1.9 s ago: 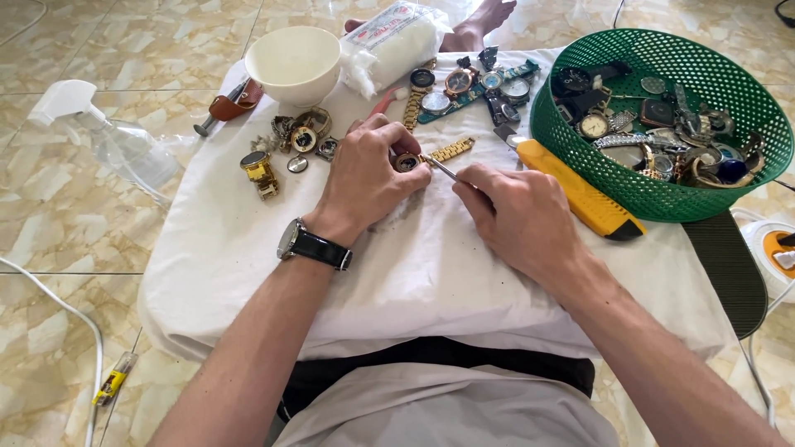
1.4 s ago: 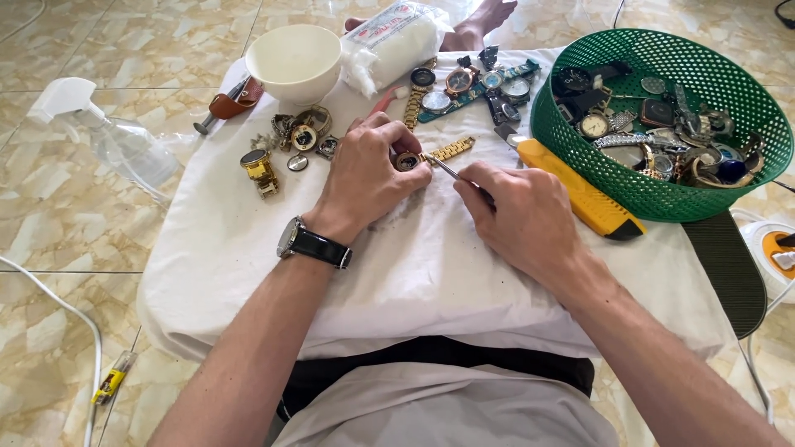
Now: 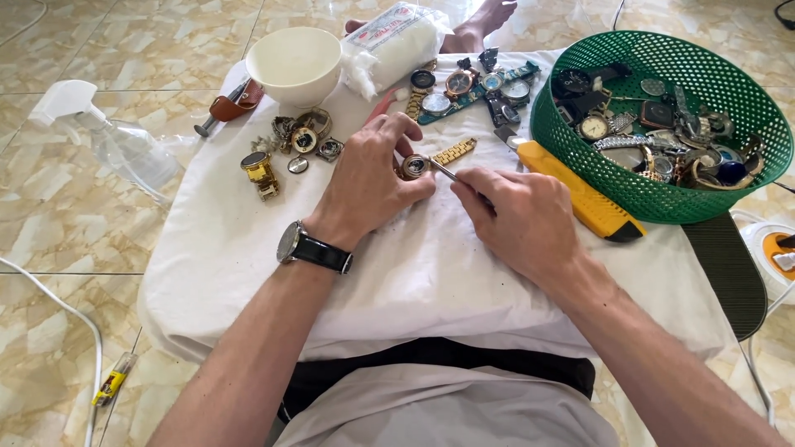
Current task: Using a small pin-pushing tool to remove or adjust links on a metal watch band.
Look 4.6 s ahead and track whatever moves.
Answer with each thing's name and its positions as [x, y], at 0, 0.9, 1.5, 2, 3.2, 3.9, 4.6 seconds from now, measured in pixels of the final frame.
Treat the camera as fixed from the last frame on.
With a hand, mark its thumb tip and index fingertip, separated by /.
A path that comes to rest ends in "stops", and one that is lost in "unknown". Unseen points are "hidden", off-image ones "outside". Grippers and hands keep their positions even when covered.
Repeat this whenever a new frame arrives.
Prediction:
metal tweezers: [461, 184] [465, 184] [468, 183] [492, 185] [468, 179] stops
left hand: [432, 179]/[420, 140] [429, 178]/[417, 142] [426, 177]/[414, 145] [426, 177]/[416, 150] [434, 164]/[433, 147] [434, 154]/[438, 137] [429, 151]/[436, 145]
right hand: [456, 183]/[457, 180] [464, 185]/[463, 184] [467, 182]/[466, 181] [482, 173]/[481, 173] [469, 178]/[465, 174] [472, 178]/[471, 170] [471, 173]/[469, 166]

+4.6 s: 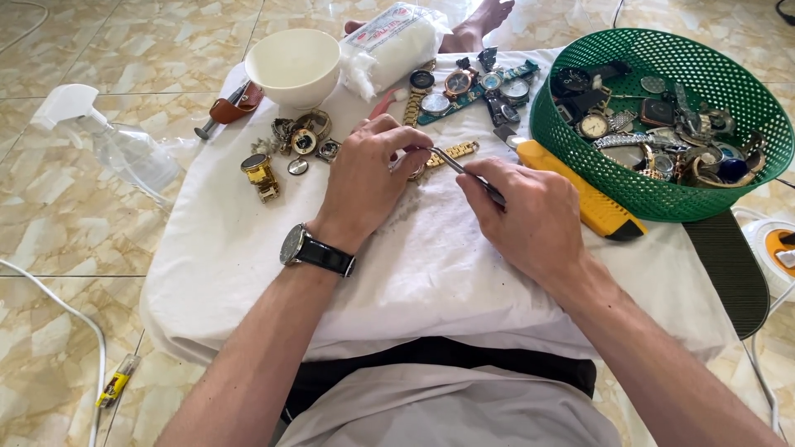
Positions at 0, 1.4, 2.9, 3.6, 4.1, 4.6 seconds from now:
metal tweezers: [468, 175] [490, 178] [499, 175] [493, 177] [460, 183] [479, 178]
left hand: [425, 151]/[433, 145] [426, 173]/[424, 137] [428, 169]/[429, 157] [429, 170]/[428, 158] [421, 179]/[411, 158] [421, 178]/[413, 159]
right hand: [467, 173]/[466, 166] [487, 173]/[487, 174] [498, 172]/[500, 172] [491, 175]/[492, 173] [465, 184]/[466, 187] [475, 179]/[478, 179]

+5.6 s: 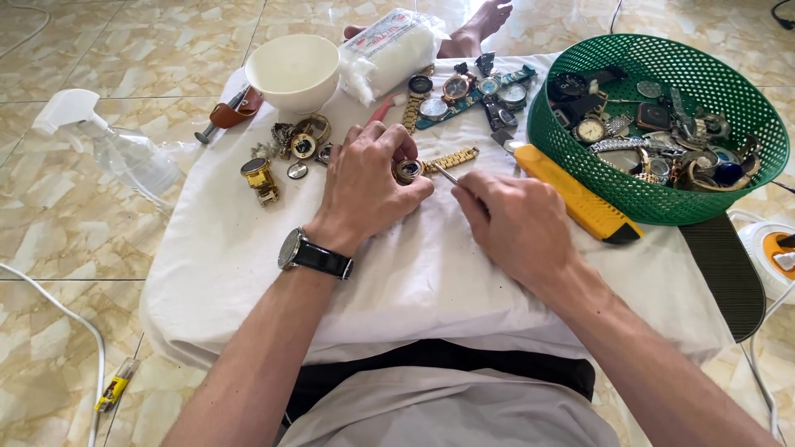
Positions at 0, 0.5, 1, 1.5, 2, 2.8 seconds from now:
metal tweezers: [462, 187] [464, 187] [486, 183] stops
right hand: [461, 187]/[462, 190] [465, 186]/[465, 187] [486, 177]/[484, 181] [479, 178]/[479, 183] [485, 177]/[483, 179] [486, 177]/[485, 183]

